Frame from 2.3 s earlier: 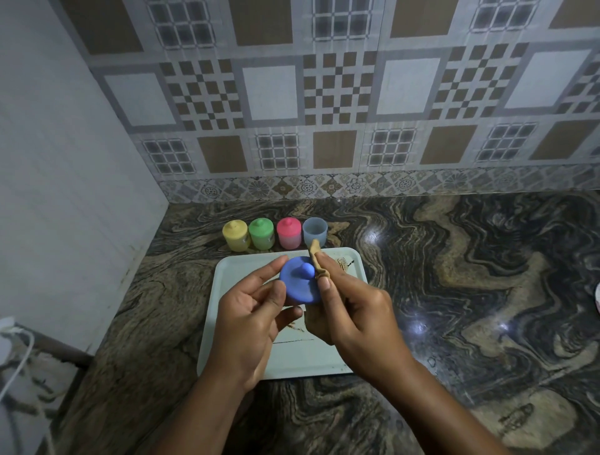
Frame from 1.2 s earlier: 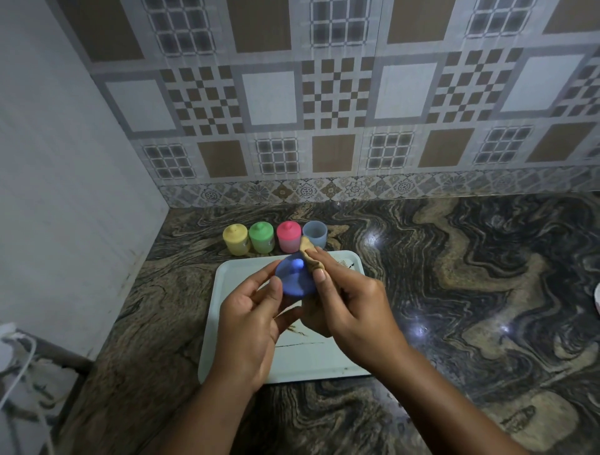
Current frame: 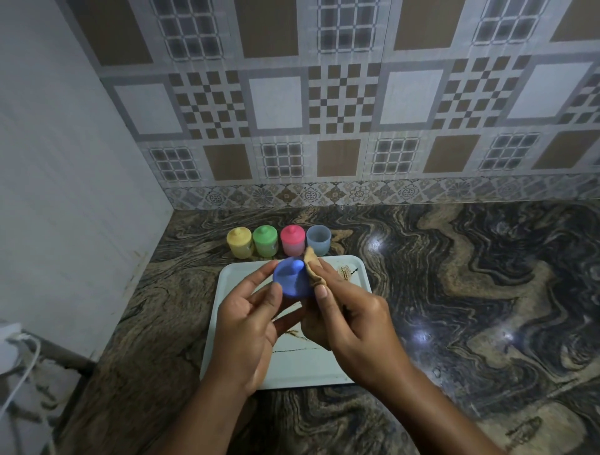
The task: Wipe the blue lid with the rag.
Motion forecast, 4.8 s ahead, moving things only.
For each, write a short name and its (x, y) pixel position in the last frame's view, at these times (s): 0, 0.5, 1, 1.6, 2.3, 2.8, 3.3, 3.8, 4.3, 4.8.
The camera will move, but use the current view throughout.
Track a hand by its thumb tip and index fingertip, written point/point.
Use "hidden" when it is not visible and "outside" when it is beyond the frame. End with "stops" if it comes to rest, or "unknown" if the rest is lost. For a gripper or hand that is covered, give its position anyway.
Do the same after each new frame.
blue lid with knob: (292, 279) (297, 284) (303, 286) (305, 281) (300, 277) (300, 281) (303, 284) (305, 286) (308, 291) (311, 290)
brown rag: (316, 296) (318, 298) (321, 300) (324, 299) (321, 299) (320, 297) (321, 304) (323, 303) (323, 291) (324, 307)
left hand: (279, 286)/(282, 262) (276, 282)/(286, 262) (285, 286)/(291, 261) (301, 289)/(295, 255) (280, 278)/(286, 255) (285, 284)/(291, 258) (284, 283)/(297, 268) (291, 288)/(295, 266) (297, 291)/(306, 268) (291, 290)/(300, 269)
right hand: (321, 289)/(309, 262) (322, 292)/(312, 265) (326, 288)/(315, 261) (326, 277)/(314, 251) (326, 291)/(312, 271) (322, 277)/(312, 248) (324, 277)/(313, 252) (324, 281)/(311, 254) (326, 277)/(315, 250) (329, 279)/(312, 257)

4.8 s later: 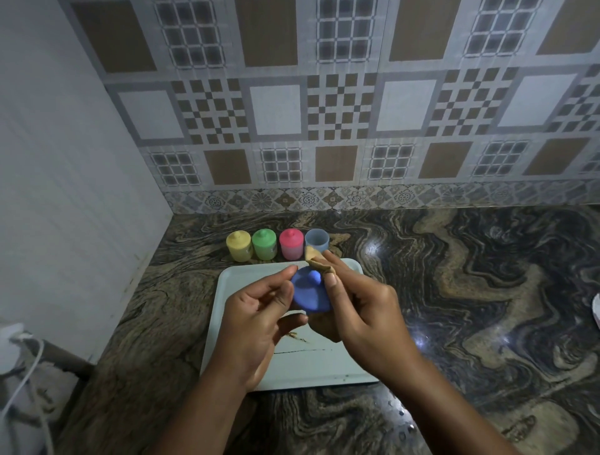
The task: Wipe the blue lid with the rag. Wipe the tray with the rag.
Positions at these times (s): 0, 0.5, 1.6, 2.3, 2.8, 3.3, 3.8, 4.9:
blue lid with knob: (311, 289) (310, 296) (310, 281) (315, 232) (319, 234) stops
brown rag: (324, 305) (324, 311) (339, 294) (336, 232) (342, 230) (346, 232) (348, 230) (326, 267)
left hand: (292, 288)/(300, 268) (292, 291)/(301, 272) (300, 280)/(302, 272) (312, 228)/(310, 225) (317, 229)/(315, 227) (325, 232)/(320, 228) (328, 238)/(323, 230) (319, 250)/(319, 231)
right hand: (329, 277)/(312, 257) (328, 278)/(311, 262) (344, 274)/(335, 256) (333, 242)/(335, 233) (340, 239)/(341, 231) (344, 240)/(345, 233) (347, 238)/(348, 231) (334, 238)/(322, 239)

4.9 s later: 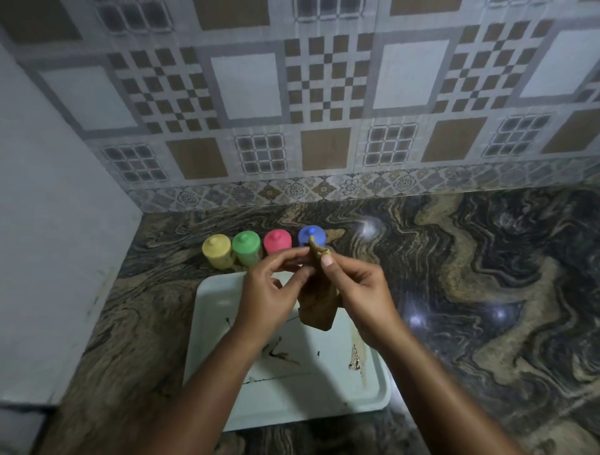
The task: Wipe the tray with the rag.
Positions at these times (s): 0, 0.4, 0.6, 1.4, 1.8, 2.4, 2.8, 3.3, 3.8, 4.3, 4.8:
brown rag: (318, 293) (296, 325) (289, 339) (266, 363) (236, 294) (268, 327) (275, 297) (270, 307) (235, 322) (320, 313) (326, 309)
left hand: (308, 270)/(307, 247) (287, 291)/(277, 268) (287, 297)/(288, 284) (250, 304)/(255, 303) (184, 252)/(187, 242) (249, 308)/(246, 303) (263, 317)/(261, 305) (196, 347)/(186, 326) (190, 357)/(188, 328) stops
right hand: (326, 258)/(311, 258) (308, 286)/(303, 287) (301, 293)/(294, 299) (276, 329)/(269, 284) (292, 254)/(286, 256) (296, 317)/(302, 312) (313, 309)/(305, 308) (266, 312)/(283, 287) (215, 334)/(225, 308) (304, 320)/(314, 297) (315, 316)/(327, 294)

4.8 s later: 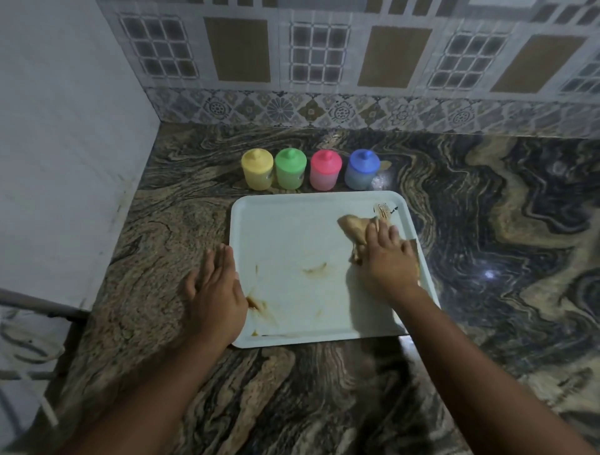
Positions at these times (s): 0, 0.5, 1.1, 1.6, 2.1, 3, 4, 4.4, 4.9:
brown rag: (373, 239) (367, 256) (380, 218) (392, 223) (376, 222) (285, 296) (279, 309) (318, 244) (378, 239)
right hand: (363, 245)/(373, 226) (365, 263)/(364, 239) (372, 221)/(384, 202) (382, 227)/(396, 209) (358, 225)/(377, 206) (267, 327)/(251, 303) (254, 336)/(245, 313) (295, 252)/(303, 223) (363, 240)/(388, 221)

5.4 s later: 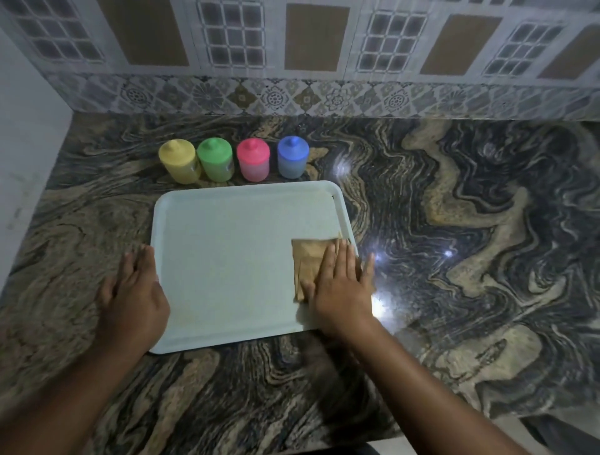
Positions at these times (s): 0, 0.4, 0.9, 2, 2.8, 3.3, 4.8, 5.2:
brown rag: (323, 268) (314, 230) (339, 247) (321, 214) (321, 212) (314, 237) (204, 268) (268, 258)
right hand: (311, 274)/(338, 242) (297, 234)/(321, 208) (321, 248)/(347, 227) (302, 217)/(329, 194) (296, 218)/(324, 194) (295, 246)/(314, 224) (189, 292)/(188, 257) (256, 278)/(249, 251)

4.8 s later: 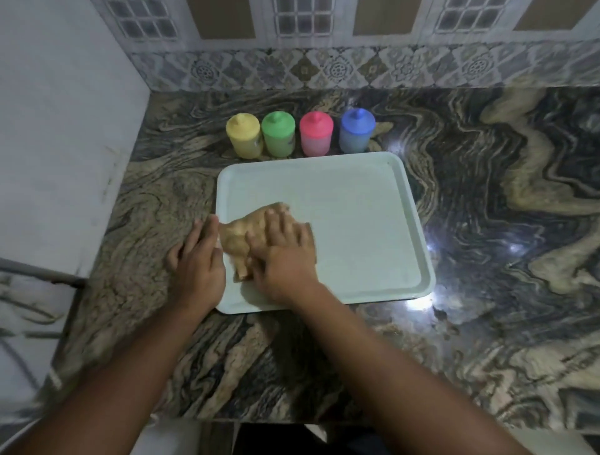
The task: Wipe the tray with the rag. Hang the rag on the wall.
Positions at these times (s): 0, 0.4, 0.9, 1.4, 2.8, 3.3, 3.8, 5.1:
brown rag: (264, 240) (327, 234) (376, 240) (315, 264) (352, 202) (306, 220) (318, 222) (317, 234)
left hand: (214, 243)/(213, 218) (213, 244)/(210, 215) (215, 249)/(210, 219) (218, 250)/(215, 218) (218, 250)/(212, 215) (221, 242)/(215, 217) (296, 216)/(277, 179) (289, 221)/(289, 220)
right hand: (251, 261)/(250, 228) (315, 252)/(308, 227) (367, 259)/(372, 237) (322, 288)/(313, 258) (335, 217)/(347, 190) (299, 239)/(305, 205) (324, 213)/(316, 177) (324, 214)/(320, 206)

